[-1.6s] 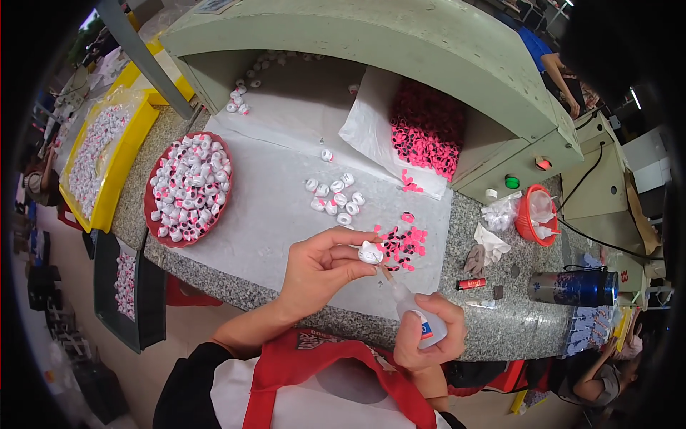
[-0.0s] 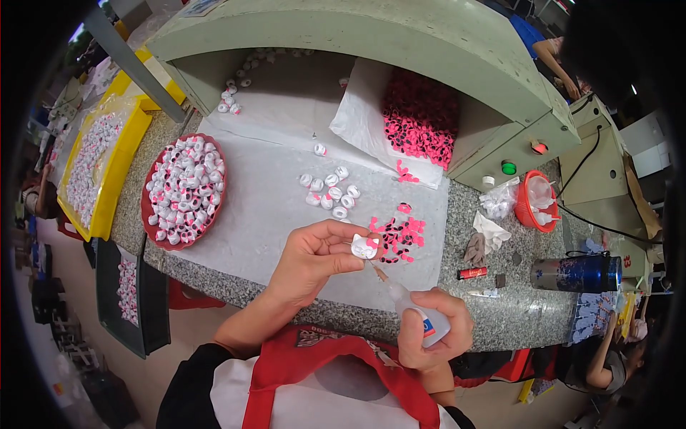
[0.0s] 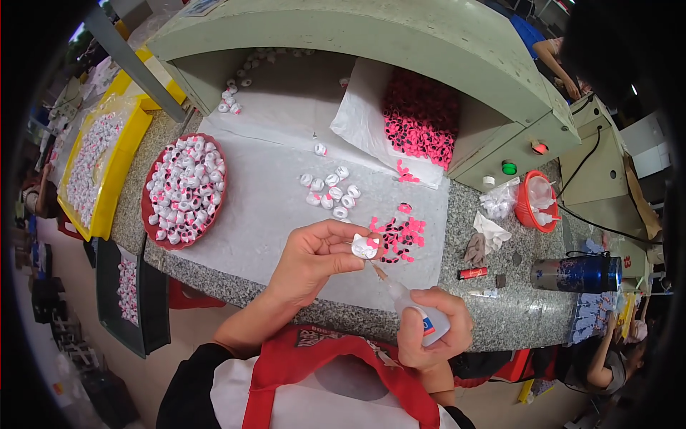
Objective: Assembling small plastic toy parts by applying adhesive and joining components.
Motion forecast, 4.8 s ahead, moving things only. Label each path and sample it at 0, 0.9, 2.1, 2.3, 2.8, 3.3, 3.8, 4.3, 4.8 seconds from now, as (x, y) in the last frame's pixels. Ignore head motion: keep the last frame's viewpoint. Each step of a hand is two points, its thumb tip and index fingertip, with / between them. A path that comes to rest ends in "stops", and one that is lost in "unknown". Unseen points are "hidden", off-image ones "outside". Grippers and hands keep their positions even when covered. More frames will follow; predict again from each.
clear glue bottle: (422, 317) (424, 291) (423, 285) (418, 274) (422, 274) (387, 243) (407, 237) (462, 295) (424, 319)
white plastic toy head: (364, 247) (373, 250) (377, 268) (374, 253) (378, 263) (338, 227) hidden hidden hidden
white plastic toy head: (313, 198) (313, 198) (313, 198) (313, 198) (313, 198) (313, 198) (313, 198) (364, 244) (365, 245)
pink and black plastic piece: hidden (380, 272) (383, 272) (380, 257) hidden hidden hidden hidden hidden
left hand: (358, 263)/(364, 232) (366, 262)/(371, 236) (371, 273)/(380, 259) (369, 260)/(376, 242) (369, 271)/(377, 248) (319, 230)/(322, 215) (282, 188)/(285, 174) (362, 257)/(373, 213) (367, 259)/(363, 227)
right hand: (406, 307)/(419, 291) (393, 276)/(400, 270) (385, 278)/(392, 265) (382, 265)/(389, 252) (381, 272)/(389, 254) (354, 235)/(355, 230) (391, 237)/(403, 222) (449, 293)/(473, 268) (406, 314)/(425, 294)

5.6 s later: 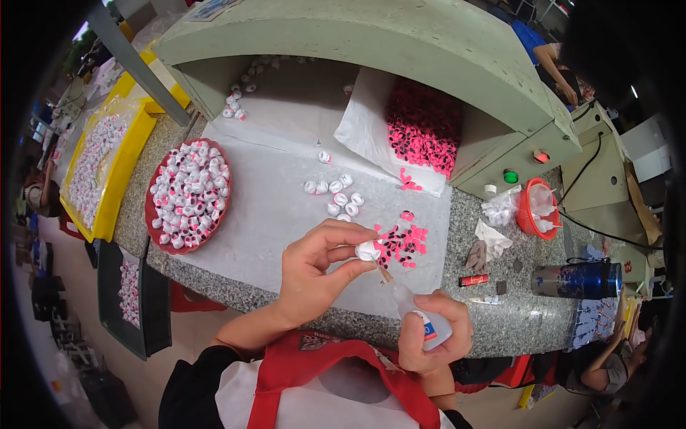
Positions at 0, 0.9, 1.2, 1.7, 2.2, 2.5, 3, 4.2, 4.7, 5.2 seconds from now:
clear glue bottle: (423, 320) (426, 326) (451, 251) (407, 226) (418, 255) (416, 266) (415, 286) (404, 264) (364, 242) (392, 230)
white plastic toy head: (368, 251) (366, 252) (354, 241) (340, 238) (346, 242) (363, 252) (369, 265) (361, 262) (326, 241) hidden
left hand: (366, 264)/(367, 235) (366, 270)/(364, 236) (357, 259)/(356, 229) (340, 253)/(336, 226) (344, 256)/(343, 230) (358, 265)/(362, 240) (363, 275)/(371, 256) (355, 273)/(360, 250) (320, 253)/(317, 239) (180, 190)/(174, 181)
right hand: (406, 314)/(423, 297) (408, 316)/(425, 300) (443, 256)/(445, 244) (398, 231)/(403, 222) (386, 257)/(388, 250) (379, 264)/(385, 257) (378, 276)/(387, 265) (362, 268)/(370, 257) (332, 242)/(342, 237) (362, 222)/(365, 218)

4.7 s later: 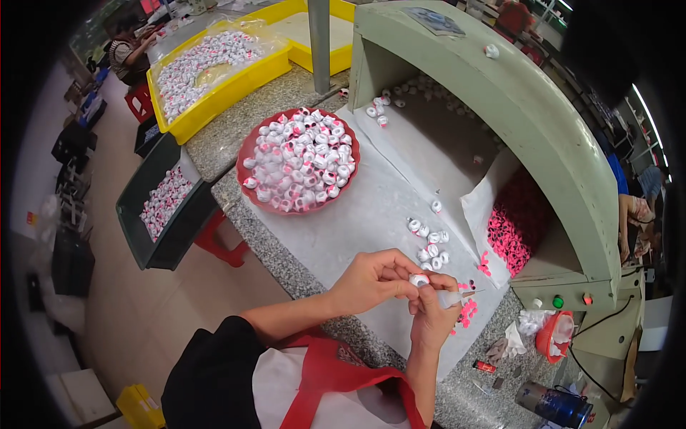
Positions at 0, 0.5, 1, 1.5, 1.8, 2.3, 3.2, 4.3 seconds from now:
clear glue bottle: (448, 298) (464, 298) (467, 334) (474, 380) (471, 375) (471, 370) (475, 370) (483, 340)
white plastic toy head: (414, 224) (414, 224) (425, 232) (463, 299) (458, 301) (457, 296) (453, 294) (456, 309)
left hand: (411, 289)/(415, 276) (300, 150)/(300, 138) (422, 233)/(431, 219) (452, 306)/(468, 284) (448, 308)/(464, 288) (445, 303)/(464, 285) (444, 304)/(456, 278) (444, 314)/(462, 299)
right hand: (423, 284)/(432, 284) (447, 279)/(449, 277) (453, 319)/(471, 312) (469, 370)/(491, 363) (461, 363)/(482, 356) (461, 358)/(479, 351) (468, 358)/(481, 348) (457, 327)/(472, 320)

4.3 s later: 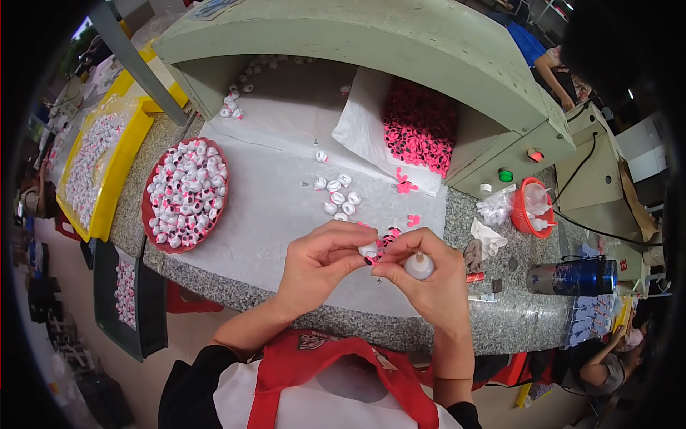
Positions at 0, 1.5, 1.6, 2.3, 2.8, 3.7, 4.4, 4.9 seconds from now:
clear glue bottle: (419, 265) (413, 270) (415, 269) (409, 265) (388, 258) (421, 260) (424, 308) (418, 305)
white plastic toy head: (369, 249) (375, 248) (376, 248) (363, 255) (341, 251) hidden hidden hidden
white plastic toy head: (319, 183) (319, 183) (319, 183) (319, 183) (319, 183) (319, 180) (364, 237) (364, 239)
left hand: (360, 260)/(368, 235) (360, 250)/(367, 229) (361, 254)/(368, 232) (354, 266)/(358, 244) (336, 262)/(339, 239) (328, 180)/(329, 171) (363, 248)/(362, 221) (360, 250)/(362, 224)
right hand: (380, 266)/(393, 251) (372, 265)/(385, 244) (373, 266)/(387, 246) (364, 264)/(373, 246) (348, 257)/(355, 246) (392, 251)/(412, 228) (407, 298)/(425, 283) (399, 293)/(417, 279)

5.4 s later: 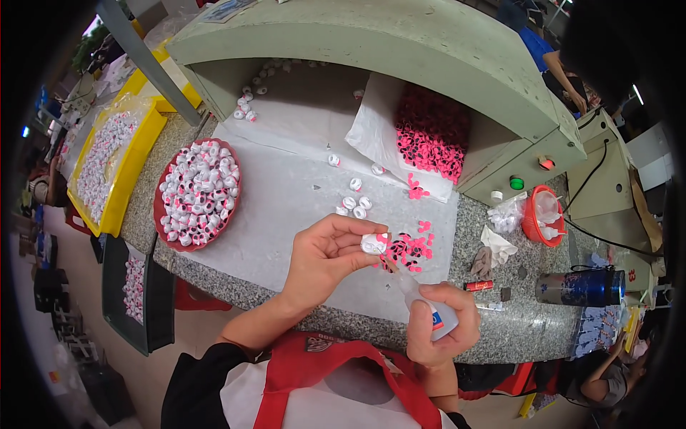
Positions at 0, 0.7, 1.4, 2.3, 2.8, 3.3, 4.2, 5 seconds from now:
clear glue bottle: (432, 314) (441, 271) (418, 230) (430, 281) (422, 285) (427, 281) (399, 255) (434, 267)
white plastic toy head: (374, 243) (361, 232) (343, 226) (375, 246) (376, 258) (381, 260) (359, 251) hidden
pink and black plastic piece: hidden hidden (399, 221) (380, 263) (382, 264) (387, 264) hidden hidden
left hand: (374, 258)/(370, 229) (360, 248)/(358, 218) (341, 242)/(339, 211) (367, 260)/(374, 233) (369, 270)/(376, 242) (375, 267)/(382, 245) (352, 260)/(358, 244) (337, 161)/(338, 147)
right hand: (413, 300)/(431, 286) (430, 274)/(433, 263) (399, 229)/(400, 227) (391, 273)/(395, 262) (382, 275)/(392, 259) (387, 271)/(395, 257) (363, 258)/(365, 248) (403, 255)/(418, 240)

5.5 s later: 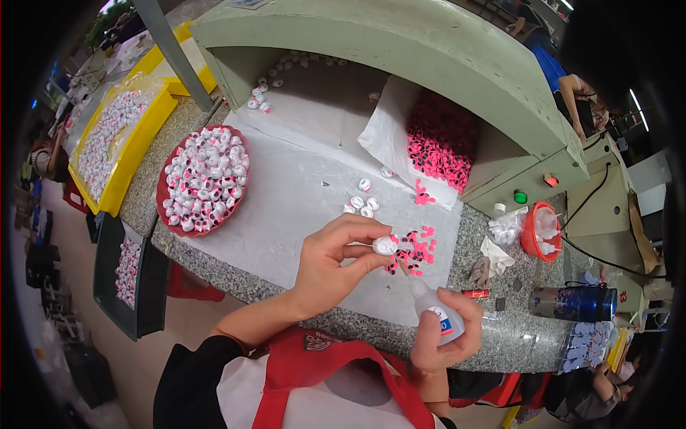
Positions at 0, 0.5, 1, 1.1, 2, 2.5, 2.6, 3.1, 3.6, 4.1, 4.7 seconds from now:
clear glue bottle: (437, 316) (427, 315) (431, 319) (432, 320) (462, 255) (434, 224) (448, 229) (456, 273) (436, 282) (433, 290) (426, 273)
white plastic toy head: (385, 246) (381, 248) (379, 246) (379, 246) (369, 233) (367, 238) (368, 239) (384, 255) (388, 256) (391, 266) (389, 252)
pink and black plastic piece: hidden hidden hidden hidden hidden hidden (428, 232) (416, 270) (395, 273) (396, 269) (394, 254)
left hand: (380, 257)/(384, 229) (375, 260)/(382, 234) (375, 261)/(378, 230) (375, 261)/(378, 230) (368, 250)/(370, 221) (364, 250)/(365, 225) (366, 252)/(368, 227) (379, 269)/(384, 241) (381, 268)/(390, 243) (383, 277)/(394, 250) (384, 260)/(392, 246)
right hand: (429, 307)/(448, 287) (412, 306)/(431, 291) (415, 306)/(430, 293) (416, 309)/(433, 295) (453, 262)/(454, 251) (429, 232)/(436, 227) (434, 233)/(439, 230) (422, 269)/(426, 259) (401, 276)/(409, 268) (398, 282)/(409, 273) (393, 270)/(403, 259)

